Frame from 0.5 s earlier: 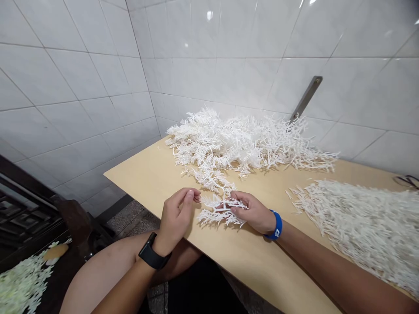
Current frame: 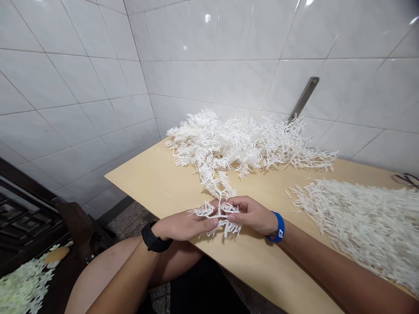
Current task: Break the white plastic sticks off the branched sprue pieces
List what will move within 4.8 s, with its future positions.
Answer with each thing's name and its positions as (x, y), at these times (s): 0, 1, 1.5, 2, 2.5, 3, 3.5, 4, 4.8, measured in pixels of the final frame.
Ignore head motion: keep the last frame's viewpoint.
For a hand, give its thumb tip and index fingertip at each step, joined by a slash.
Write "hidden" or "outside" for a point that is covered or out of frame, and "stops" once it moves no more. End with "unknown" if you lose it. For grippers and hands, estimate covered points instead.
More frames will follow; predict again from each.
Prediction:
white branched plastic sprue: (219, 209) (226, 208) (220, 202) (219, 203) (214, 203) (216, 204) (210, 205) stops
small bunch of white plastic sticks: hidden hidden hidden hidden hidden (233, 232) (280, 235) hidden hidden
forked white plastic stick: hidden hidden hidden hidden hidden hidden hidden (276, 224) (285, 218)
left hand: (221, 227)/(230, 225) (229, 219)/(233, 205) (223, 207)/(232, 209) (225, 207)/(226, 236) (216, 197)/(221, 218) (220, 204)/(227, 222) (214, 198)/(221, 211) (210, 200)/(218, 211) (210, 200)/(217, 210)
right hand: (228, 218)/(223, 217) (230, 235)/(219, 235) (226, 202)/(220, 219) (221, 214)/(222, 235) (218, 227)/(235, 240) (225, 230)/(247, 246) (274, 235)/(281, 250) (299, 211)/(281, 195) (288, 220)/(282, 221)

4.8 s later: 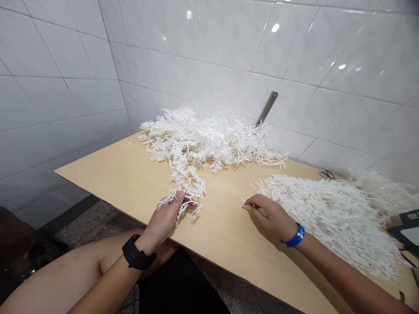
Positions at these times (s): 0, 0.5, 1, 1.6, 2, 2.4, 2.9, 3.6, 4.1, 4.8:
forked white plastic stick: (249, 206) (251, 202) (260, 197) (264, 196) (264, 197) (264, 193) (266, 193) hidden hidden hidden
right hand: (251, 207)/(246, 208) (249, 202)/(247, 203) (265, 194)/(260, 196) (269, 196)/(260, 192) (271, 198)/(261, 197) (271, 199)/(262, 191) (274, 196)/(266, 190) (270, 200)/(273, 207) (269, 200)/(273, 210) (269, 200)/(266, 206)

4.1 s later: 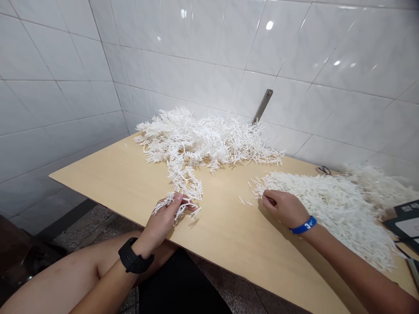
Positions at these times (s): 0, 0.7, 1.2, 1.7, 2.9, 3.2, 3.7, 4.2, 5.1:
white branched plastic sprue: (183, 197) (181, 198) (181, 198) (182, 197) (182, 199) (184, 199) (193, 198) (192, 200) (189, 197)
left hand: (182, 195)/(190, 205) (180, 195)/(188, 205) (181, 194)/(189, 205) (180, 196)/(189, 206) (182, 196)/(190, 209) (185, 196)/(193, 208) (194, 203)/(199, 210) (190, 207)/(194, 211) (195, 206)/(198, 203)
right hand: (265, 197)/(270, 208) (266, 198)/(262, 203) (261, 200)/(258, 205) (248, 207)/(251, 216) (271, 201)/(274, 208) (267, 200)/(273, 211) (201, 217)/(200, 228) (193, 225)/(199, 236) (203, 214)/(204, 224)

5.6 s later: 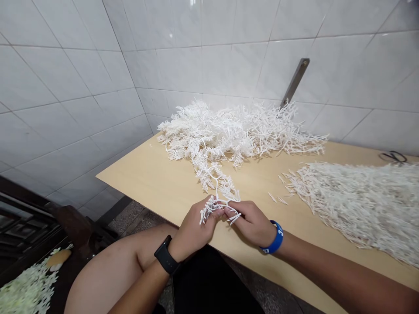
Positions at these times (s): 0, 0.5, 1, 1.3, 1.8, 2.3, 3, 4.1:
white branched plastic sprue: (218, 200) (223, 205) (212, 197) (212, 197) (210, 195) (213, 197) (211, 192) (205, 187)
left hand: (223, 208)/(226, 211) (227, 218)/(236, 215) (221, 207)/(227, 203) (222, 207)/(227, 203) (218, 203)/(224, 209) (217, 203)/(223, 209) (211, 194)/(207, 214) (199, 183)/(204, 195)
right hand: (225, 210)/(235, 223) (228, 219)/(239, 227) (227, 203)/(227, 212) (224, 209)/(224, 213) (281, 186)/(273, 187) (232, 205)/(234, 219) (271, 202)/(271, 213) (237, 200)/(243, 212)

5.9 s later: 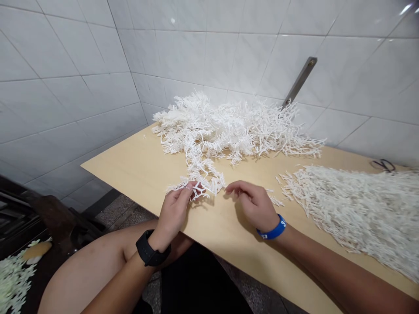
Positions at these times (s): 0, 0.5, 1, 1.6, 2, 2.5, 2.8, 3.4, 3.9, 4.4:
white branched plastic sprue: (199, 183) (201, 185) (204, 187) (214, 192) (206, 188) (211, 190) (212, 189) (212, 190) (209, 188) (204, 186)
left hand: (193, 184)/(201, 192) (193, 186)/(205, 194) (204, 194)/(213, 184) (217, 203)/(226, 196) (207, 191)/(216, 189) (212, 197)/(220, 188) (215, 199)/(224, 192) (214, 196)/(220, 185) (211, 195)/(221, 185) (205, 187)/(216, 182)
right hand: (238, 199)/(226, 194) (261, 169)/(264, 164) (232, 187)/(222, 198) (216, 205)/(220, 217) (231, 197)/(222, 196) (216, 202)/(219, 211) (214, 204)/(216, 211) (213, 202)/(211, 210) (213, 203)/(212, 208) (226, 201)/(217, 201)

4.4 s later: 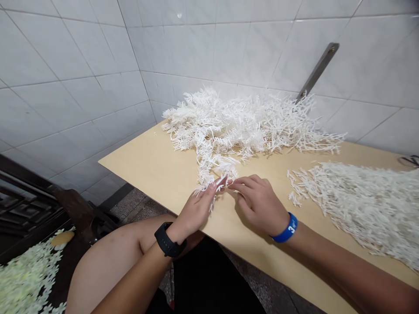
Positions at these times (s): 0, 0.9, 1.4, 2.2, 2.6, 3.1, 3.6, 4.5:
white branched plastic sprue: (216, 181) (225, 185) (218, 180) (216, 183) (202, 172) (176, 167) (199, 171) (222, 179)
left hand: (217, 183)/(228, 178) (226, 193)/(239, 183) (219, 181)/(224, 193) (222, 189)/(235, 190) (199, 172)/(211, 173) (169, 169)/(175, 156) (197, 173)/(205, 168) (224, 193)/(232, 196)
right hand: (239, 197)/(229, 197) (220, 208)/(218, 208) (230, 210)/(239, 221) (219, 206)/(225, 225) (228, 210)/(221, 211) (227, 200)/(219, 187) (286, 162)/(287, 146) (234, 194)/(237, 199)

